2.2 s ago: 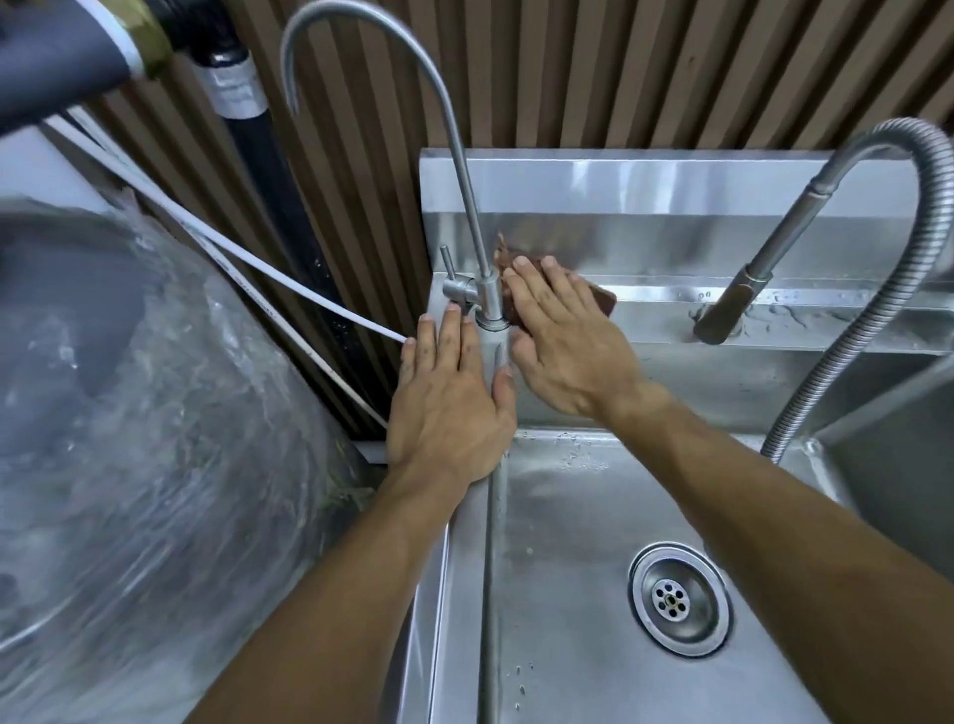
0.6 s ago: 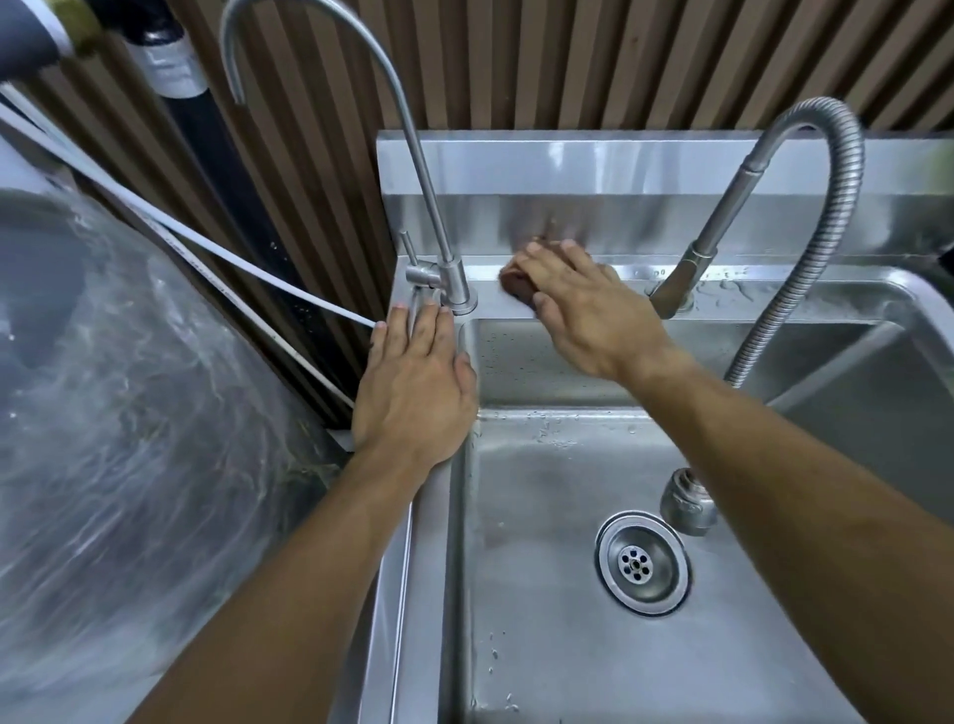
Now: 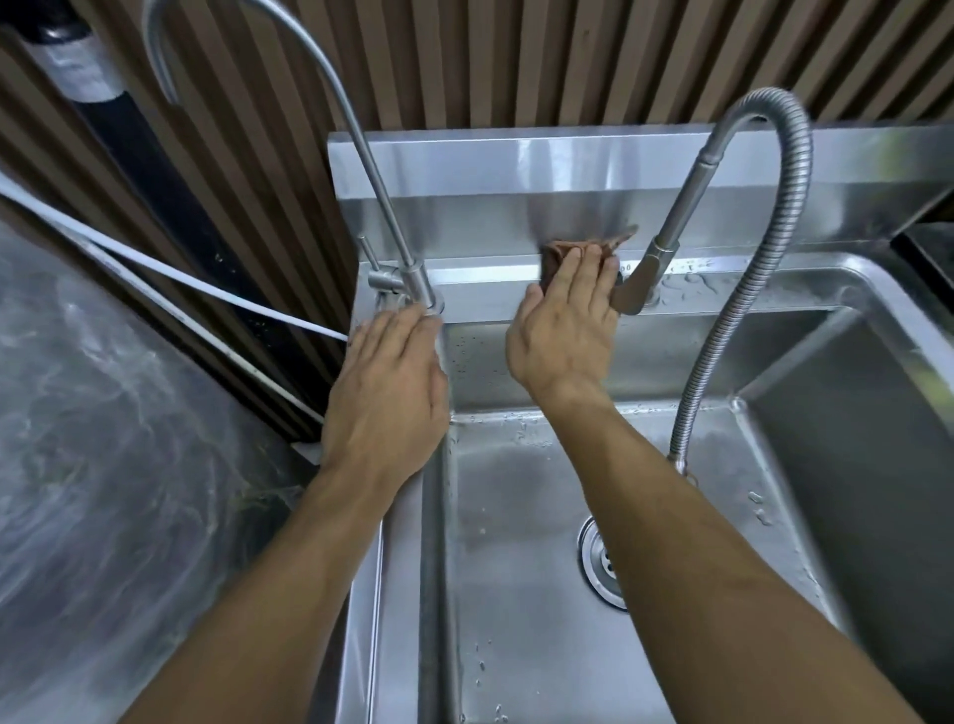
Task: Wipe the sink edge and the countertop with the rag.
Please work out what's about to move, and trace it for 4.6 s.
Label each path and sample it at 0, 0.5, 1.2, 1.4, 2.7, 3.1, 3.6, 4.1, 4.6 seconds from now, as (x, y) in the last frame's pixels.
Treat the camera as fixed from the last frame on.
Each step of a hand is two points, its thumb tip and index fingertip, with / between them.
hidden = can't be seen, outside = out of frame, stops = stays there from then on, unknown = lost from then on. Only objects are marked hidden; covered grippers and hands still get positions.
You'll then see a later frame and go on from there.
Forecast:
brown rag: (578, 263) (579, 259) (572, 259) (574, 259) (573, 231) (557, 267) (574, 266) (563, 277) (553, 314)
left hand: (428, 361)/(430, 325) (498, 333)/(492, 267) (511, 297)/(508, 245) (511, 298)/(509, 246) (511, 301)/(510, 250) (513, 300)/(510, 248) (516, 306)/(514, 257) (515, 308)/(513, 255) (514, 319)/(517, 259)
right hand: (543, 290)/(589, 254) (541, 284)/(589, 244) (541, 290)/(589, 248) (534, 297)/(587, 248) (564, 267)/(569, 222) (533, 311)/(552, 270) (532, 300)/(572, 255) (560, 317)/(550, 261) (585, 319)/(563, 286)

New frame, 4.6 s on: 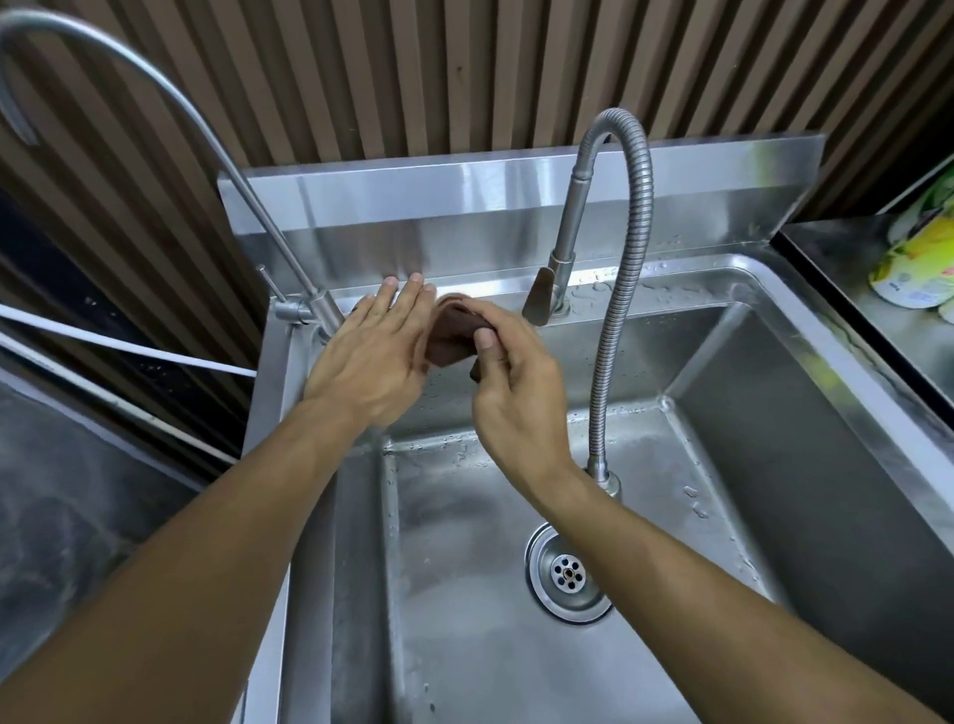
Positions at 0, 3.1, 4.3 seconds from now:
brown rag: (456, 330) (618, 236) (604, 291)
left hand: (426, 339)/(428, 281) (481, 318)/(483, 274) (482, 320)/(485, 280)
right hand: (487, 332)/(463, 302) (626, 258)/(591, 209) (570, 321)/(557, 292)

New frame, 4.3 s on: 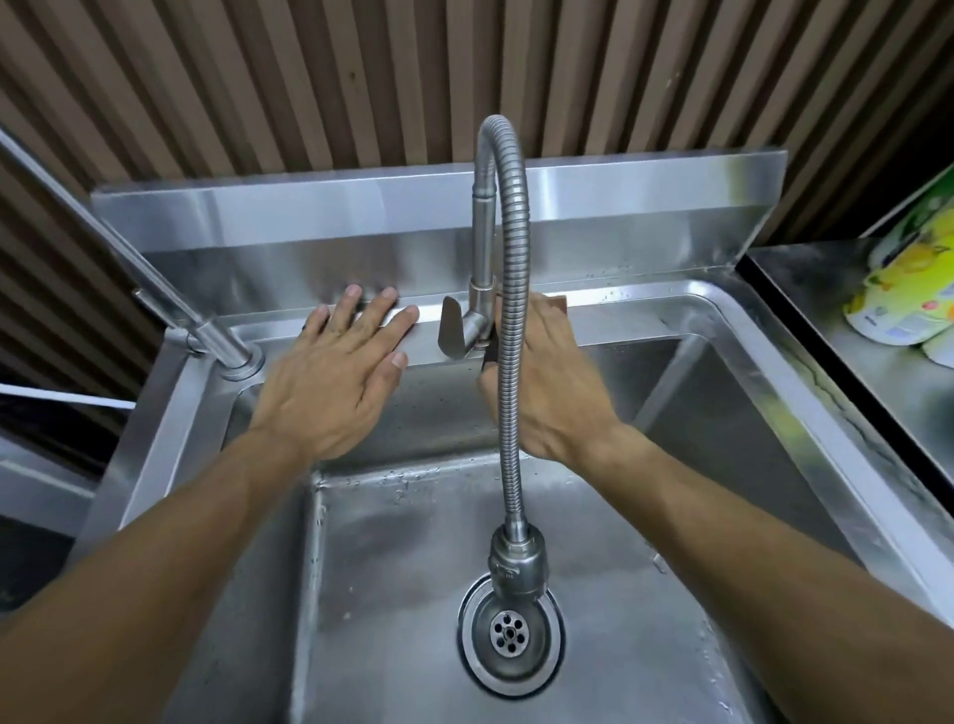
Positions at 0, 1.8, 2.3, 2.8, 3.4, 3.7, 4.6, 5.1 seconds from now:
brown rag: (540, 319) (587, 296) (612, 244) (640, 185) (575, 294) (713, 278) (746, 277) (739, 276)
left hand: (397, 351)/(410, 305) (457, 230)/(501, 162) unknown
right hand: (495, 354)/(494, 319) (579, 315)/(570, 299) unknown

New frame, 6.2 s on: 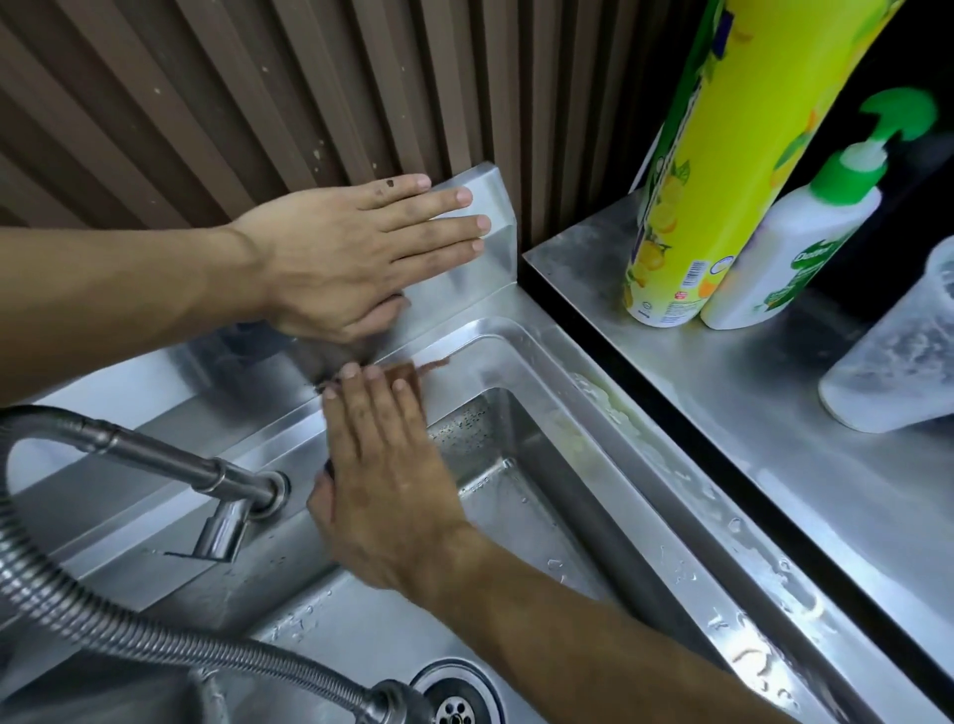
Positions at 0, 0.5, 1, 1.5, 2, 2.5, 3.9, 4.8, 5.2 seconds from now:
brown rag: (379, 394) (451, 349) (582, 376) (566, 372) (582, 396) (602, 401) (723, 551) (820, 648) (859, 688)
left hand: (410, 292)/(477, 222) (408, 297)/(474, 226) (526, 354)/(544, 293) (513, 355)/(531, 300) (513, 358)/(531, 303) (521, 371)/(545, 317) (608, 435)/(637, 383) (602, 444)/(631, 382) (690, 576)/(729, 505)
right hand: (317, 468)/(332, 383) (410, 404)/(429, 341) (537, 425)/(568, 353) (521, 407)/(556, 340) (539, 441)/(578, 372) (561, 440)/(603, 379) (659, 594)/(712, 518) (749, 688)/(808, 603) outside/(836, 631)

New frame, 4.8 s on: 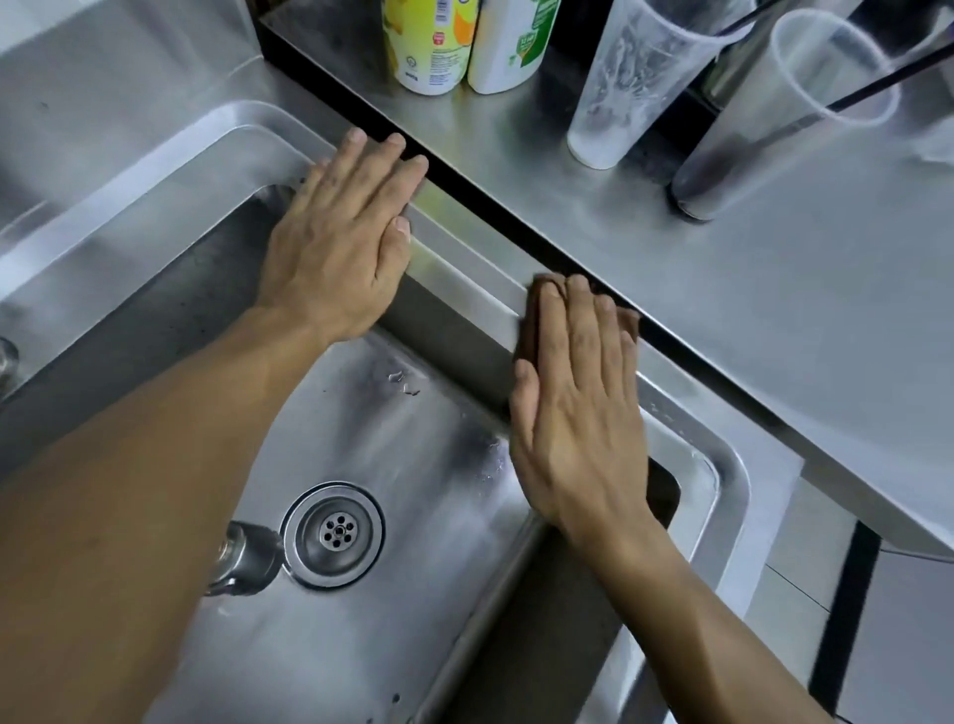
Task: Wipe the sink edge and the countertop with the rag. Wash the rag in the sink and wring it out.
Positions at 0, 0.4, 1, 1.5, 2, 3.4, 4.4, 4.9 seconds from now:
brown rag: (574, 321) (597, 337) (700, 429) (745, 492) (722, 474) (482, 484) (270, 571) (355, 609)
left hand: (394, 216)/(410, 150) (486, 307)/(507, 242) (533, 323)/(528, 243) (625, 379)/(621, 300) (647, 409)/(651, 337) (433, 580)/(430, 526) outside (194, 656)/(201, 627)
right hand: (535, 367)/(565, 295) (567, 390)/(583, 307) (695, 454)/(681, 375) (750, 523)/(708, 444) (737, 497)/(695, 429) (524, 493)/(440, 451) (289, 569)/(207, 582) (335, 604)/(296, 597)

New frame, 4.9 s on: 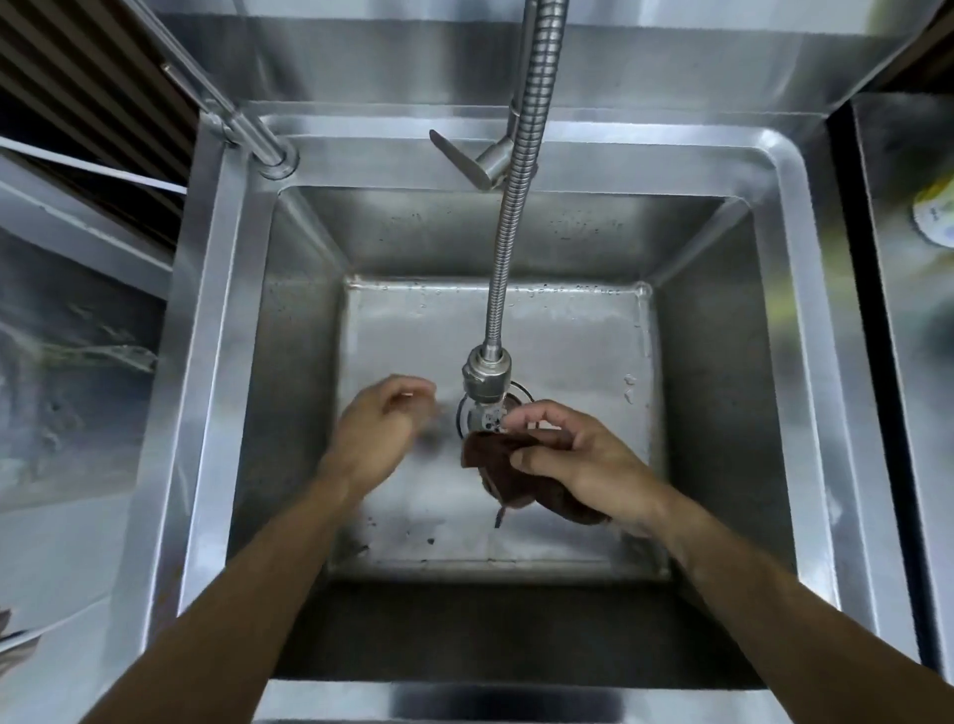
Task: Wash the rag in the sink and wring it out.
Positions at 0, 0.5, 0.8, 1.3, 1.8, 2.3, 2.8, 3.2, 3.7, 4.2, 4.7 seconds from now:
brown rag: (522, 470) (485, 432) (492, 430) (494, 444) (506, 439) (497, 441) (500, 442) (493, 454) (485, 432) (483, 402) (494, 385)
flat metal faucet lever: (461, 160) (461, 160) (461, 160) (461, 160) (461, 160) (461, 160) (461, 160) (461, 160) (461, 160) (456, 156) (480, 157)
left hand: (435, 393)/(440, 384) (473, 397)/(476, 414) (489, 390)/(494, 388) (483, 393)/(500, 408) (497, 390)/(506, 417) (476, 392)/(496, 418) (483, 396)/(499, 410) (479, 432)/(486, 431) (436, 359)/(445, 363) (485, 160)/(477, 177) (468, 194)/(463, 189)
right hand: (515, 455)/(503, 426) (497, 415)/(492, 416) (498, 402)/(501, 407) (505, 384)/(495, 398) (518, 370)/(500, 394) (505, 381)/(489, 405) (498, 387)/(486, 400) (505, 425)/(503, 423) (536, 433)/(498, 429) (531, 398)/(496, 377) (538, 378)/(515, 350)

